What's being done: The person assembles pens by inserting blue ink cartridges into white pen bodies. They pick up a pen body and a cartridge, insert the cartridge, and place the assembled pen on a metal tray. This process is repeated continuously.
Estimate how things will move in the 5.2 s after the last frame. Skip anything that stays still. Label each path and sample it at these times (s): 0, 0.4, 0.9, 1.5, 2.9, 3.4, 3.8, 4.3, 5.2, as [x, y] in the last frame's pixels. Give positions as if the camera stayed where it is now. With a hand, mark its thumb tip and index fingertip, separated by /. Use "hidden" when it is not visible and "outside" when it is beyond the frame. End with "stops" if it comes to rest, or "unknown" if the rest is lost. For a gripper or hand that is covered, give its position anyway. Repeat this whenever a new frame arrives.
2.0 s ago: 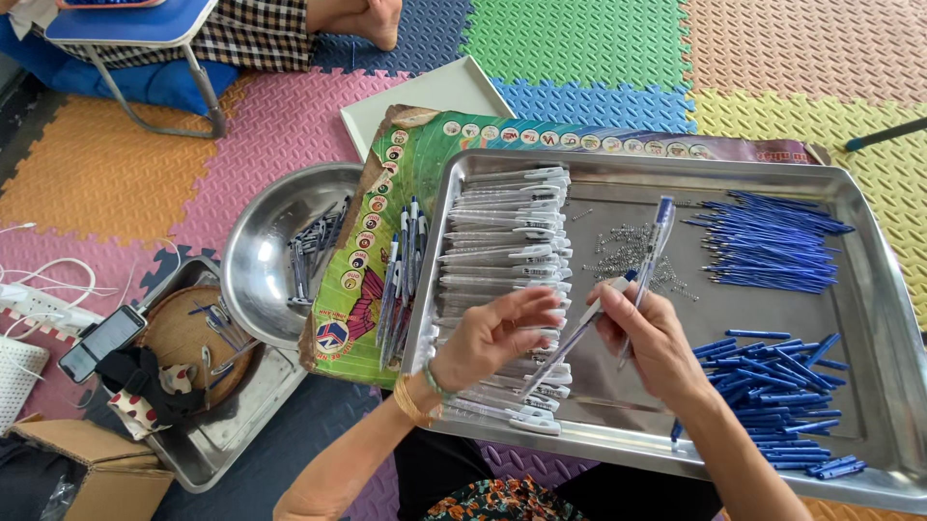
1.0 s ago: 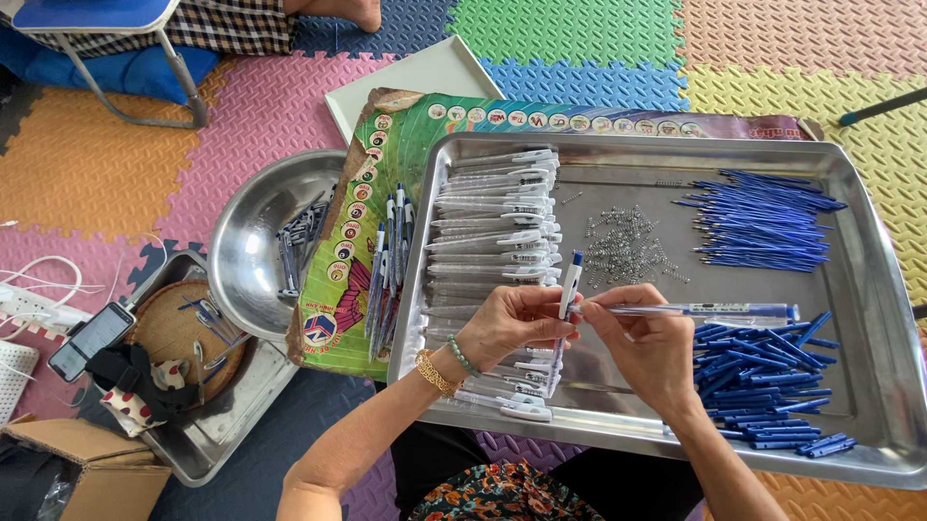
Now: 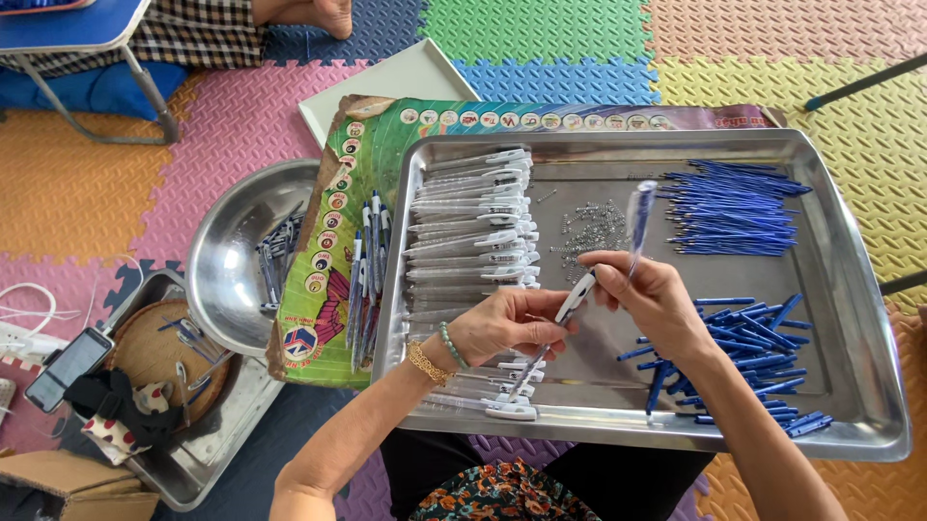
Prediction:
clear pen with blue cap: [637, 239] [723, 206] [830, 256] [682, 229] [748, 226] [760, 228] [815, 225] [808, 240] [769, 289]
white pen body: [550, 336] [553, 373] [539, 328] [573, 270] [536, 223] [591, 243] [490, 220] hidden hidden
blue ink cartridge: hidden hidden hidden hidden [659, 244] [690, 246] hidden hidden hidden
left hand: [560, 335]/[578, 299] [568, 378]/[597, 306] [564, 318]/[586, 283] [585, 277]/[598, 259] [562, 220]/[544, 226] [601, 256]/[593, 249] [510, 227]/[524, 206] [423, 218]/[425, 195] [396, 282]/[405, 260]
right hand: [603, 266]/[583, 262] [683, 222]/[667, 238] [805, 264]/[789, 265] [646, 237]/[621, 239] [702, 250]/[693, 252] [726, 248]/[722, 250] [790, 232]/[786, 224] [777, 245]/[768, 240] [716, 266]/[693, 294]

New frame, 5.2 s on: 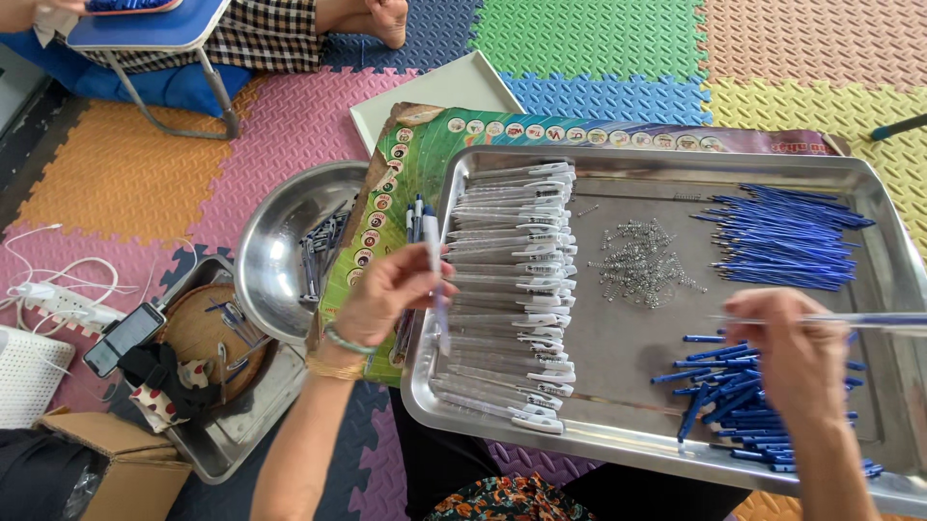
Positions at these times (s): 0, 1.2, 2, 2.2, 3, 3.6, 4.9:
clear pen with blue cap: [826, 320] [679, 362] [687, 299] [785, 264] [731, 279] [809, 269] [832, 291]
white pen body: [436, 282] [557, 334] [579, 380] [576, 392] [576, 352] [610, 266] hidden
blue pen plunger: hidden hidden [628, 301] [687, 272] hidden hidden hidden
blue ink cartridge: hidden hidden hidden [636, 311] [647, 288] [697, 270] [761, 294]
left hand: [437, 279]/[447, 259] [564, 334]/[576, 296] [586, 379]/[621, 314] [586, 388]/[625, 323] [595, 344]/[635, 300] [630, 279]/[645, 249] [390, 304]/[382, 276]
right hand: [767, 291]/[740, 318] [577, 318]/[583, 319] [635, 276]/[627, 295] [727, 237]/[704, 260] [667, 275]/[645, 279] [759, 249]/[733, 254] [783, 281]/[760, 288]

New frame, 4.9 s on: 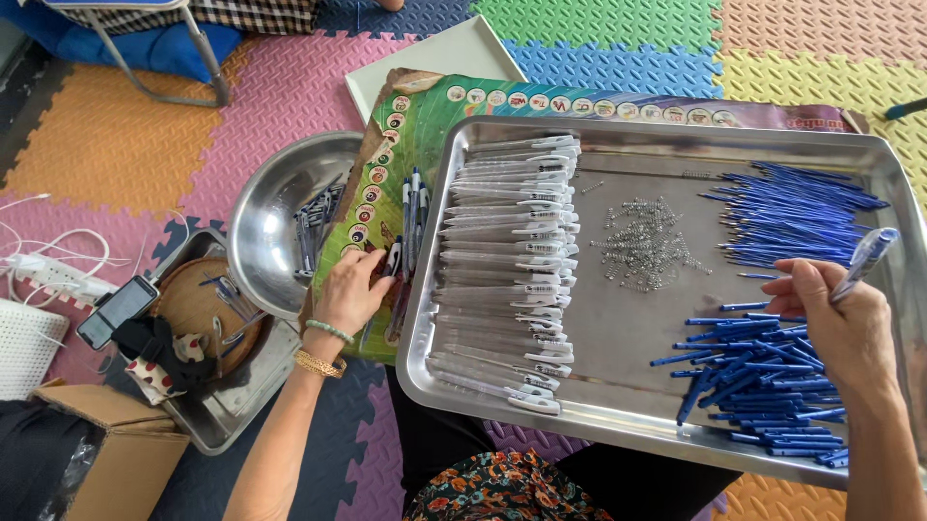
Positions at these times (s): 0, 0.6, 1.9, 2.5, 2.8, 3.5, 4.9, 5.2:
clear pen with blue cap: [852, 275] [845, 287] [647, 425] [689, 266] [833, 239] [726, 267] [885, 264] [832, 284]
white pen body: [381, 287] [460, 275] [579, 329] [580, 372] [575, 400] [587, 309] [553, 272] [494, 321]
blue ink cartridge: [775, 276] hidden [805, 280] stops
left hand: [390, 280]/[381, 251] [462, 273]/[473, 237] [584, 327]/[594, 297] [592, 376]/[622, 321] [589, 398]/[634, 331] [621, 311]/[648, 272] [586, 278]/[574, 280] [507, 334]/[515, 318]
right hand: [800, 263]/[775, 271] [821, 287]/[749, 292] [604, 349]/[594, 350] [642, 287]/[627, 310] [784, 246]/[757, 263] [691, 257]/[653, 262] [842, 276]/[824, 283] [842, 305]/[835, 290]

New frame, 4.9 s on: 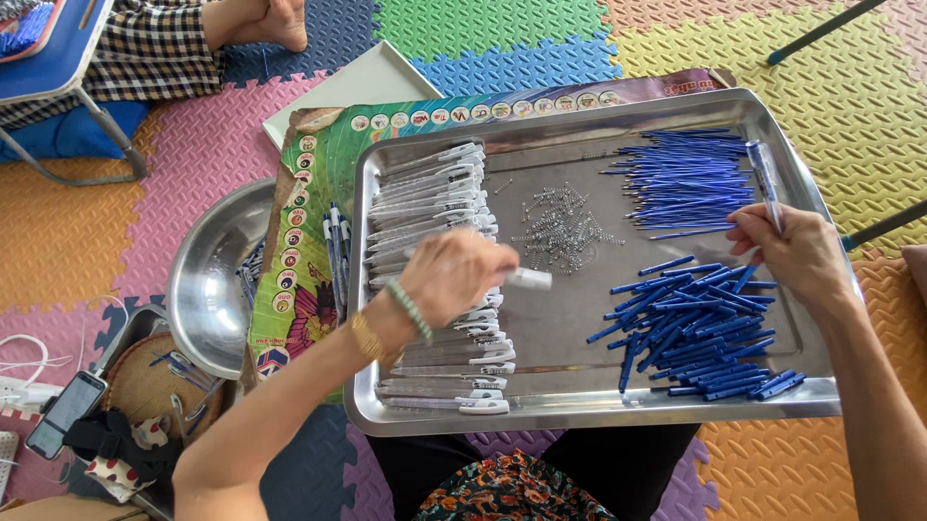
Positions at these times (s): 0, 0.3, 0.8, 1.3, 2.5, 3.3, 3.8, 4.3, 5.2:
clear pen with blue cap: [769, 200] [735, 228] [700, 205] [687, 196] [646, 332] [587, 379] [729, 322] [637, 295] [605, 360]
white pen body: [485, 274] [442, 333] [440, 343] [440, 343] hidden hidden hidden hidden hidden
white pen body: hidden hidden hidden hidden [324, 269] [312, 255] [470, 294] [509, 310] [515, 311]
left hand: [510, 273]/[500, 278] [451, 345]/[455, 326] [415, 339]/[417, 319] [340, 292]/[332, 282] [333, 267]/[326, 262] [315, 255]/[311, 246] [473, 292]/[485, 258] [515, 318]/[528, 275] [525, 311]/[532, 272]
right hand: [737, 218]/[726, 228] [747, 244]/[739, 232] [701, 213]/[701, 209] [688, 208]/[697, 217] [667, 325]/[634, 303] [612, 369]/[574, 357] [620, 292]/[605, 322] [529, 287]/[538, 281] [530, 303]/[527, 304]

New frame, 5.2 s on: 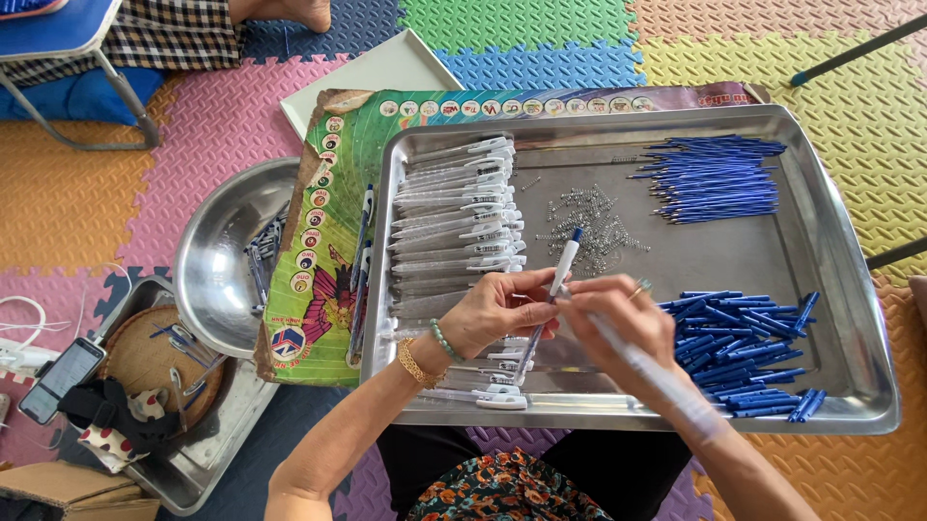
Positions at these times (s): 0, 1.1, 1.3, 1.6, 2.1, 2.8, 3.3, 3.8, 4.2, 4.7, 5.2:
clear pen with blue cap: [645, 368] [740, 289] [707, 245] [650, 230] [726, 228] [729, 231] [700, 235] [686, 245] [694, 247] [780, 244] [664, 323]
white pen body: [546, 311] [526, 336] [546, 292] [540, 245] [517, 206] [580, 247] [490, 274] [449, 323] [454, 323] hidden hidden
white pen body: [362, 234] [362, 234] [362, 234] [362, 234] [362, 234] [362, 234] [362, 234] [362, 234] [362, 234] [348, 241] [475, 291]
blue ink cartridge: hidden hidden hidden hidden [646, 243] [675, 253] hidden hidden hidden hidden hidden
left hand: [558, 312]/[564, 273] [546, 336]/[573, 278] [556, 302]/[586, 262] [555, 246]/[569, 246] [548, 213]/[531, 221] [596, 241]/[592, 250] [511, 278]/[524, 260] [442, 322]/[447, 312] [352, 298]/[344, 276] [346, 245]/[344, 249] [480, 291]/[488, 270]
right hand: [568, 305]/[567, 306] [738, 301]/[744, 283] [668, 263]/[640, 257] [620, 234]/[590, 244] [679, 248]/[666, 250] [698, 261]/[688, 253] [727, 247]/[707, 231] [693, 253]/[679, 234] [683, 256]/[687, 250] [728, 244]/[694, 273] [559, 314]/[553, 294]

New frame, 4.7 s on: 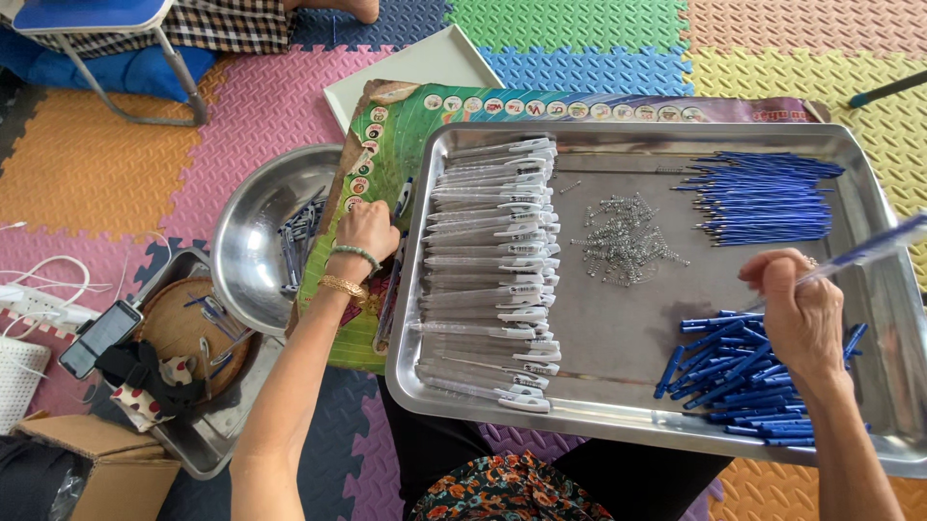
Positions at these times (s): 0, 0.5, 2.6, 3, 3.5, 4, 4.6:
clear pen with blue cap: [840, 262] [712, 330] [800, 401] [790, 400] [755, 378] [714, 275] [853, 267]
white pen body: [388, 224] [517, 280] hidden [587, 336] [587, 333] [589, 354] [565, 391]
left hand: [384, 229]/[381, 233] [519, 282]/[528, 262] outside/[495, 520] [587, 347]/[618, 303] [590, 346]/[618, 302] [597, 366]/[620, 315] [576, 395]/[614, 331]
right hand: [782, 257]/[741, 286] [599, 313]/[595, 292] [703, 350]/[693, 342] [676, 346]/[672, 343] [630, 332]/[645, 329] [657, 286]/[632, 284] [798, 297]/[787, 315]

